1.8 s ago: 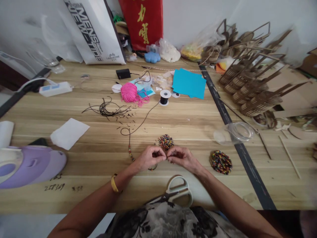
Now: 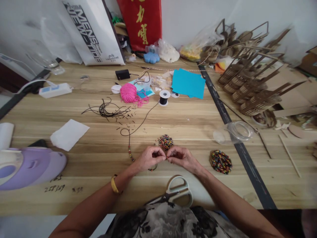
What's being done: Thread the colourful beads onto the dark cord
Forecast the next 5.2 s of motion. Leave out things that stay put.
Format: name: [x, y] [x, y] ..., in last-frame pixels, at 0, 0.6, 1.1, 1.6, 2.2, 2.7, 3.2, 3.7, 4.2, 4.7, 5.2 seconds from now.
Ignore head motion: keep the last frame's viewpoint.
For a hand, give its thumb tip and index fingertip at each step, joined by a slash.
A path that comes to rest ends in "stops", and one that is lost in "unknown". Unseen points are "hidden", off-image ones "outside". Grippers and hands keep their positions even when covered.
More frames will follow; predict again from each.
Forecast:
right hand: [168, 160]/[168, 159] [168, 160]/[169, 159] [168, 161]/[169, 160] [168, 160]/[169, 159] [168, 161]/[169, 160] [169, 159]/[169, 159] [169, 159]/[169, 159] [166, 161]/[169, 163] [168, 160]/[167, 163] [168, 160]/[168, 162] [173, 151]/[170, 152]

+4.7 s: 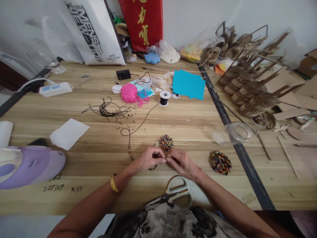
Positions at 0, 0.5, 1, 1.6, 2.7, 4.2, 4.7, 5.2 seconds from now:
right hand: [168, 160]/[168, 162] [173, 151]/[170, 152] [171, 153]/[168, 153] [170, 153]/[168, 154] [169, 159]/[168, 158] stops

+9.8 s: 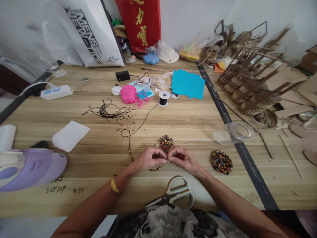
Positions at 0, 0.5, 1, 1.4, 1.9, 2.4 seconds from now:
dark cord strung with beads: [131, 155] [131, 155] [131, 154] [131, 154] [132, 156] [133, 162]
left hand: [167, 163]/[167, 162] [167, 162]/[165, 163] [167, 163]/[165, 163] [168, 163]/[165, 164] [170, 162]/[166, 162] [120, 168]/[124, 171]
right hand: [170, 159]/[170, 160] [173, 153]/[172, 158] [168, 158]/[168, 163] [170, 158]/[170, 160] [170, 163]/[167, 160] [170, 163]/[170, 163]

